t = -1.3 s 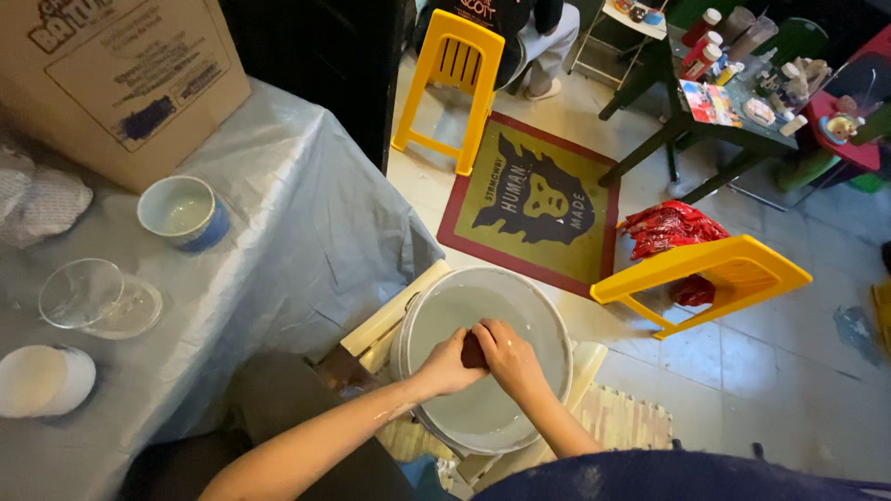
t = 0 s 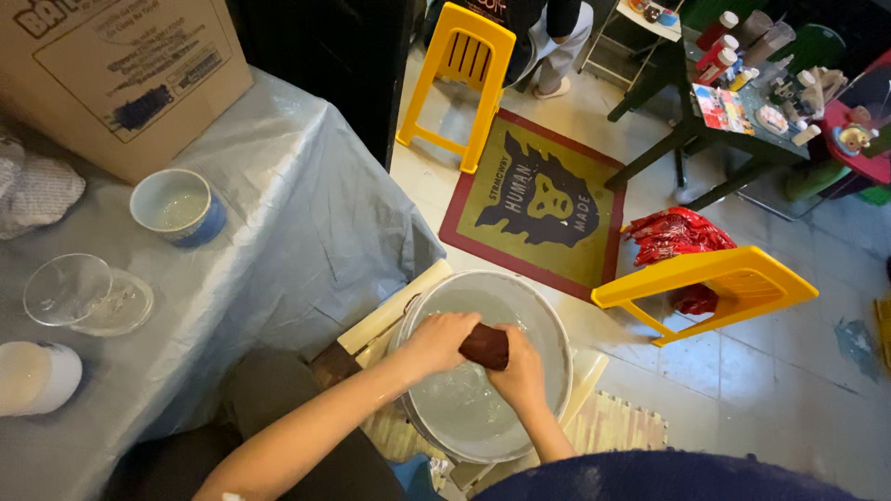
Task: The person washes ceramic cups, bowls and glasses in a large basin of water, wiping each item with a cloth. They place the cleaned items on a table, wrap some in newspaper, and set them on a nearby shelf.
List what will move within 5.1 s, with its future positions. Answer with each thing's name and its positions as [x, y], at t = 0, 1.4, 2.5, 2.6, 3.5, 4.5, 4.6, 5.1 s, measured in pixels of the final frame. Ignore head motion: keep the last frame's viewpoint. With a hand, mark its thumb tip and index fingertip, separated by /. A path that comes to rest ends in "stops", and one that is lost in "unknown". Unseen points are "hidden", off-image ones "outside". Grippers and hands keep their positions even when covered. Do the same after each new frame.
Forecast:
dark red cloth: [484, 347] [465, 349] [472, 346] [476, 342] [310, 331] [238, 364] [245, 344] [274, 352]
white cup with blue floral pattern: [38, 379] [38, 379] [38, 379] [38, 379] [38, 379] [158, 384] [199, 392] [211, 412]
left hand: [464, 356]/[476, 327] [460, 354]/[458, 354] [467, 353]/[465, 351] [476, 351]/[468, 341] [269, 362]/[256, 357] [223, 382]/[192, 351] [234, 385]/[220, 354] [266, 425]/[220, 362]
right hand: [488, 356]/[497, 329] [478, 350]/[474, 336] [476, 327]/[481, 333] [473, 326]/[487, 321] [353, 326]/[337, 291] [268, 377]/[246, 324] [240, 365]/[218, 312] [272, 362]/[254, 337]

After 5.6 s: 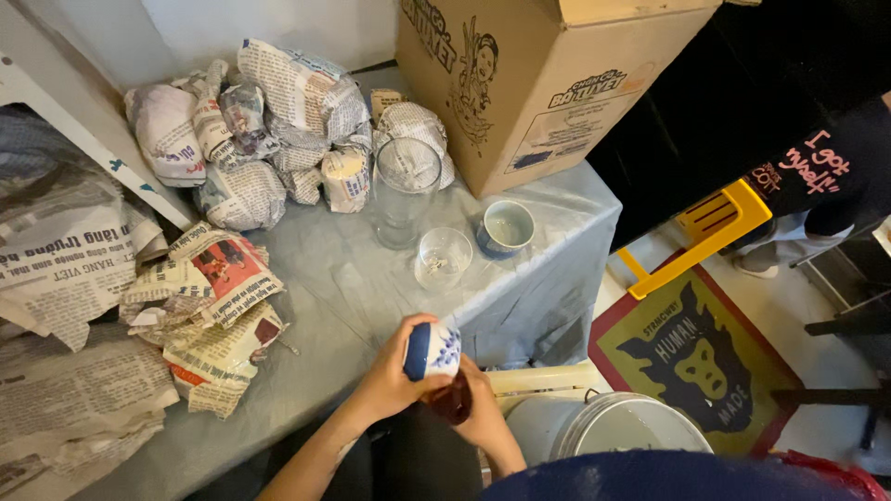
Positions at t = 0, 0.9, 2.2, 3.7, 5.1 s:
dark red cloth: [451, 398] [470, 385] [475, 369] [542, 374] [511, 399]
white cup with blue floral pattern: [433, 352] [447, 363] [340, 286] stops
short clear glass: [443, 259] [443, 259] [443, 259] [557, 363] [539, 409]
left hand: [445, 375]/[431, 323] [447, 394]/[461, 344] [437, 304]/[396, 249] [550, 376]/[576, 375] [539, 428]/[546, 379]
right hand: [432, 400]/[437, 373] [448, 381]/[457, 353] [521, 356]/[489, 337] [535, 395]/[533, 372] [558, 382]/[518, 357]

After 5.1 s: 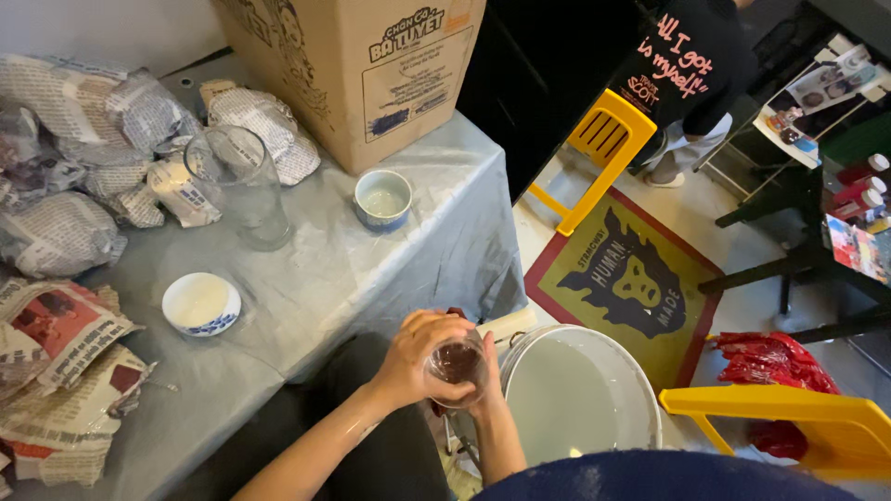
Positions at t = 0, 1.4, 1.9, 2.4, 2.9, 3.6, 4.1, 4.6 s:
dark red cloth: [455, 362] [439, 358] [430, 348] [446, 349] [451, 328] [459, 326] [491, 319] [426, 309]
short clear glass: [455, 366] [413, 320] [408, 321] [331, 305] [152, 240] [156, 254] stops
tall clear glass: [242, 188] [242, 188] [242, 188] [242, 188] [242, 188] [242, 188] [337, 260] [360, 283]
left hand: [471, 383]/[462, 335] [423, 324]/[415, 301] [391, 316]/[404, 292] [366, 327]/[318, 266] [206, 243]/[129, 222] [322, 220]/[220, 183] [363, 270]/[326, 222] [384, 298]/[379, 254]
right hand: [494, 333]/[453, 321] [429, 371]/[427, 348] [448, 334]/[445, 315] [465, 329]/[444, 315] [462, 338]/[459, 310] [496, 325]/[469, 306] [511, 337]/[497, 312] [433, 340]/[434, 305]

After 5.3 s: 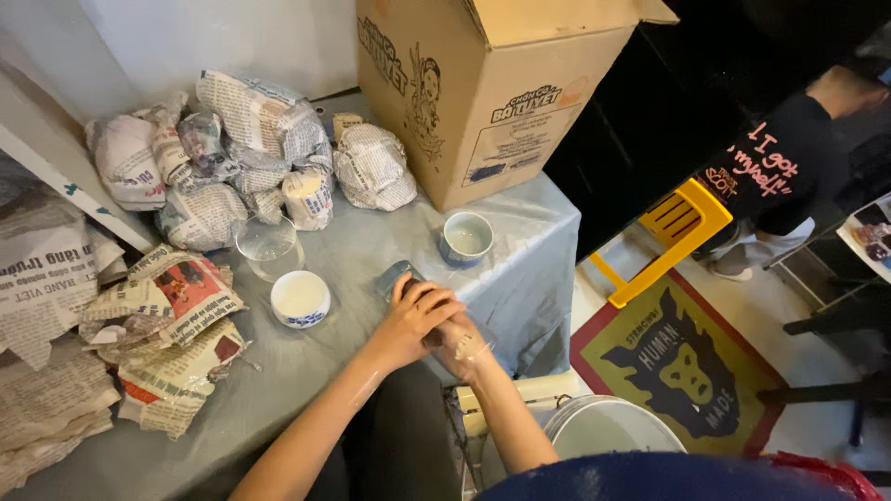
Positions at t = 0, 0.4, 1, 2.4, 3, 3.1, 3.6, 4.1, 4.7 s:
dark red cloth: [434, 328] [434, 344] [505, 383] [477, 331] [479, 322] [493, 329] [481, 350] [450, 340] [526, 353]
tall clear glass: [429, 315] [420, 314] [433, 320] [438, 314] [431, 315] [436, 319] [446, 324] [441, 325] [435, 307]
left hand: [439, 337]/[460, 308] [423, 341]/[446, 310] [422, 332]/[449, 302] [437, 332]/[432, 285] [432, 332]/[429, 285] [440, 331]/[438, 290] [440, 333]/[448, 294] [433, 341]/[454, 303] [441, 325]/[422, 276]
right hand: [431, 318]/[427, 303] [439, 356]/[434, 326] [497, 397]/[511, 329] [493, 306]/[466, 298] [471, 336]/[504, 301] [475, 336]/[507, 303] [496, 364]/[499, 328] [460, 344]/[455, 325] [564, 346]/[534, 319]

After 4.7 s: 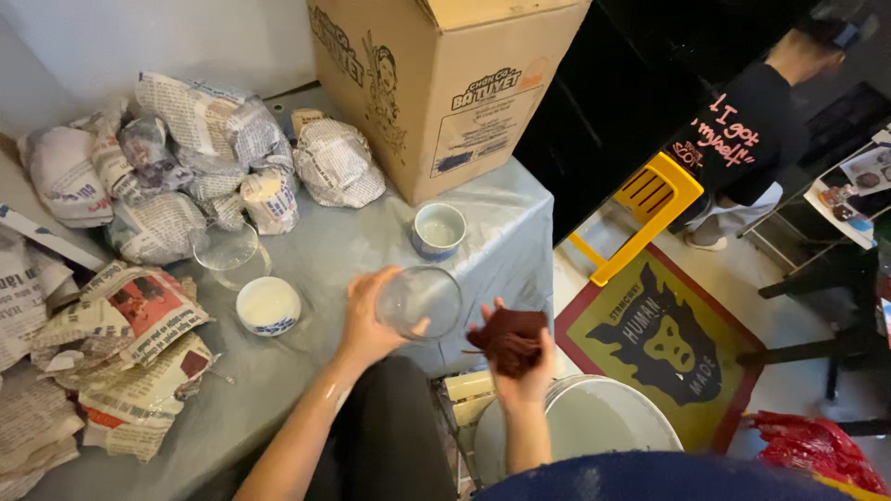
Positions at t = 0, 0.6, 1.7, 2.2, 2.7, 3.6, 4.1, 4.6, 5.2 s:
dark red cloth: [510, 340] [432, 343] [507, 353] [527, 367] [456, 347] [463, 359] [447, 373] [483, 368] [464, 373]
tall clear glass: [412, 302] [365, 278] [322, 238] stops
blue ceramic cup: [437, 231] [437, 231] [437, 231] [444, 254] [449, 334] [440, 349] [440, 358] [426, 331] [445, 325]
left hand: [422, 319]/[398, 271] [394, 288]/[373, 260] [449, 290]/[405, 244] [455, 277]/[428, 228] [438, 345]/[453, 309] [435, 374]/[440, 314] [425, 377]/[446, 326] [445, 366]/[418, 297] [454, 359]/[422, 293]
right hand: [546, 329]/[515, 305] [415, 357]/[431, 334] [521, 355]/[524, 340] [570, 353]/[544, 339] [467, 339]/[474, 325] [474, 367]/[495, 350] [431, 377]/[443, 338] [509, 354]/[487, 333] [478, 349]/[461, 344]

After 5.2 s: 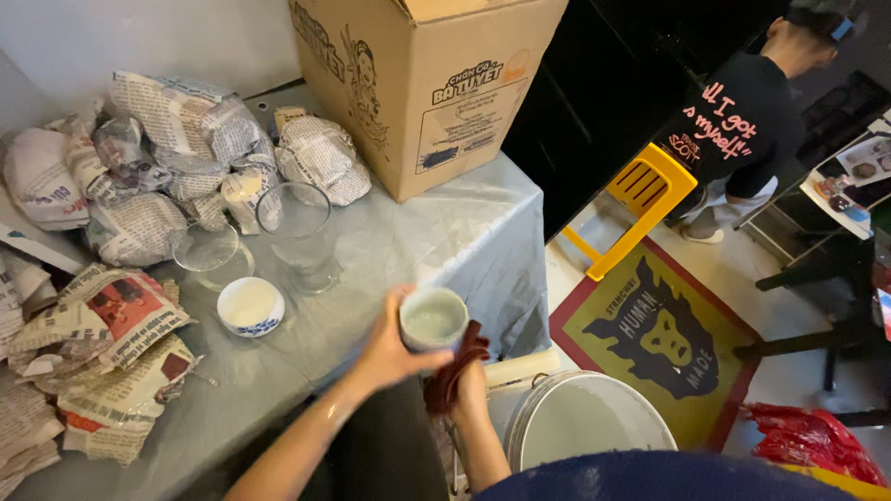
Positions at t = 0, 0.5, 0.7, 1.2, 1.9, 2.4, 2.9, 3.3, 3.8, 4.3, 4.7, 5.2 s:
dark red cloth: [457, 370] [467, 349] [472, 327] [418, 220] stops
tall clear glass: [299, 237] [299, 237] [299, 237] [299, 237] [299, 237] [284, 258] outside hidden hidden hidden hidden hidden
blue ceramic cup: [433, 323] [400, 257] [393, 255] [379, 280] [434, 289] [441, 286] [95, 240] outside outside outside outside outside
left hand: [444, 357]/[411, 291] [418, 282]/[383, 230] [416, 270]/[371, 229] [405, 298]/[347, 265] [357, 272]/[296, 248] [349, 264]/[267, 215] outside unknown
right hand: [472, 346]/[454, 342] [491, 345]/[488, 330] [493, 324]/[499, 307] [428, 242]/[440, 217] [423, 312]/[453, 265] [439, 305]/[463, 257] [118, 284]/[132, 169] outside outside outside outside [278, 289]/[278, 245]

